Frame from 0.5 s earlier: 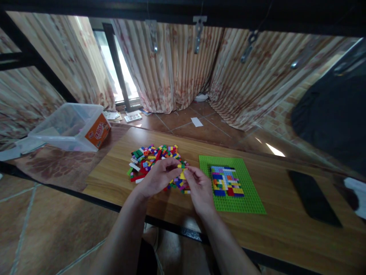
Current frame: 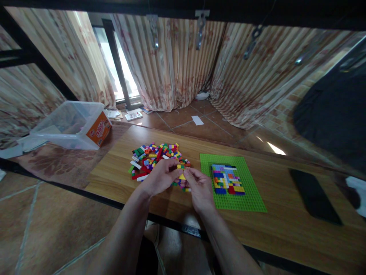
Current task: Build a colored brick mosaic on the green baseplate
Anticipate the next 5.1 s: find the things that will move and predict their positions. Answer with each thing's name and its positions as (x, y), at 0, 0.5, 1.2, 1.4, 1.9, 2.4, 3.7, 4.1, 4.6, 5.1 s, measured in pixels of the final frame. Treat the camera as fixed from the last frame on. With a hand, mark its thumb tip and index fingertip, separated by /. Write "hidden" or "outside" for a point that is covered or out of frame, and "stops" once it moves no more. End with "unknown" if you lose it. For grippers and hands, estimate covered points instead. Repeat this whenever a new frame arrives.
small yellow brick: (182, 175) (179, 170) (183, 168) (184, 167) (185, 168) (187, 167) (193, 172) hidden hidden hidden
left hand: (190, 174)/(184, 176) (184, 170)/(178, 172) (186, 171)/(183, 170) (191, 172)/(189, 169) (194, 173)/(190, 171) (190, 167)/(191, 169) (193, 165)/(191, 169) (192, 162)/(191, 169) (181, 161)/(181, 164) unknown
right hand: (184, 170)/(181, 171) (185, 168)/(180, 171) (185, 169)/(182, 162) (187, 167)/(183, 163) (190, 167)/(183, 166) (191, 166)/(186, 164) (195, 164)/(189, 164) (193, 165)/(186, 166) (187, 167)/(183, 167) (180, 170)/(178, 168)

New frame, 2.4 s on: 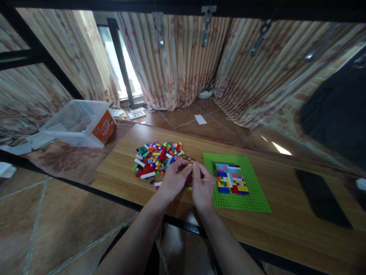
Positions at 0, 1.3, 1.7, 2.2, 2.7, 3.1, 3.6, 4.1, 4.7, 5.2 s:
small yellow brick: (190, 165) (196, 171) hidden hidden hidden hidden hidden hidden hidden hidden
long white brick: (140, 163) (140, 163) (140, 163) (140, 163) (140, 163) (140, 163) (139, 162) (139, 162) (192, 171) (220, 181)
left hand: (193, 165)/(194, 167) (196, 163)/(194, 168) (196, 160)/(194, 168) (184, 160)/(184, 162) unknown
right hand: (195, 164)/(189, 162) (198, 162)/(192, 162) (196, 164)/(189, 165) (190, 165)/(186, 165) (183, 168)/(181, 167) (183, 171)/(182, 165) (188, 169)/(185, 169) (188, 171)/(184, 171) (195, 176)/(192, 167) (223, 184)/(219, 185)

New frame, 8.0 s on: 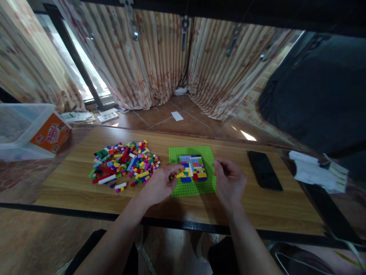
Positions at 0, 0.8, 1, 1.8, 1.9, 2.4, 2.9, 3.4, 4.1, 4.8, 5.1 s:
dark green brick: (102, 154) (102, 154) (102, 154) (102, 154) (102, 154) (107, 153) (113, 151) (119, 149) (187, 176) stops
left hand: (176, 179)/(186, 171) (144, 167)/(151, 167) (133, 166)/(143, 162) (106, 158)/(106, 149) unknown
right hand: (215, 162)/(213, 162) (201, 165)/(201, 165) (200, 165)/(201, 165) (198, 165)/(199, 164) (199, 164)/(199, 164) (205, 161)/(203, 162) (209, 161)/(206, 162) (213, 159)/(210, 161) (214, 160)/(210, 161) (193, 173)/(201, 161) (192, 173)/(201, 161)

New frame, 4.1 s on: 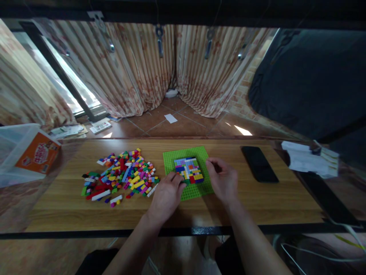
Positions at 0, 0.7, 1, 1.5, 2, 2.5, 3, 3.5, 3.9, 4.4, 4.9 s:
left hand: (182, 184)/(183, 183) (183, 184)/(182, 186) (183, 184)/(181, 186) (161, 173)/(165, 175) (142, 170)/(148, 171) (134, 177)/(141, 175) (141, 175)/(145, 173) (147, 173)/(151, 175) (176, 181)/(182, 180) (180, 181)/(184, 182) (178, 180)/(182, 180)
right hand: (207, 162)/(204, 163) (188, 176)/(196, 162) (188, 176)/(196, 163) (183, 175)/(198, 163) (182, 178)/(197, 162) (194, 165)/(198, 166) (194, 166)/(198, 165) (195, 167)/(197, 165) (195, 168)/(197, 165) (195, 169)/(197, 165) (187, 174)/(197, 162)

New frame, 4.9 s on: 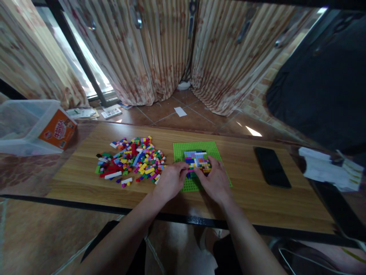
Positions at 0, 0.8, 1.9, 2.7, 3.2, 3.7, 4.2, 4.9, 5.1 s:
left hand: (187, 171)/(191, 172) (185, 173)/(188, 170) (144, 158)/(150, 157) (184, 174)/(185, 176) (189, 175)/(187, 175) stops

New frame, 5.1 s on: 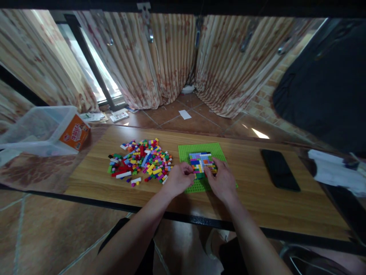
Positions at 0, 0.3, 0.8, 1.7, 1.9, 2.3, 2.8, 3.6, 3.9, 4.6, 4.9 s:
tiny yellow brick: hidden hidden hidden hidden (183, 167) (190, 168) (191, 169) hidden hidden hidden hidden
left hand: (195, 176)/(194, 174) (186, 172)/(186, 170) (164, 166)/(168, 166) (170, 167)/(174, 170) (181, 169)/(185, 172) (188, 170)/(191, 171) (190, 170)/(194, 174) (189, 167)/(192, 171) (188, 168)/(191, 171) (186, 162)/(190, 164) (187, 162)/(190, 162)
right hand: (206, 166)/(211, 158) (207, 166)/(211, 159) (205, 166)/(210, 159) (204, 165)/(209, 159) (205, 165)/(209, 158) (205, 165)/(209, 158) (205, 165)/(208, 158) (204, 165)/(208, 158) (204, 165)/(208, 158) (216, 162)/(212, 158) (218, 162)/(214, 157)

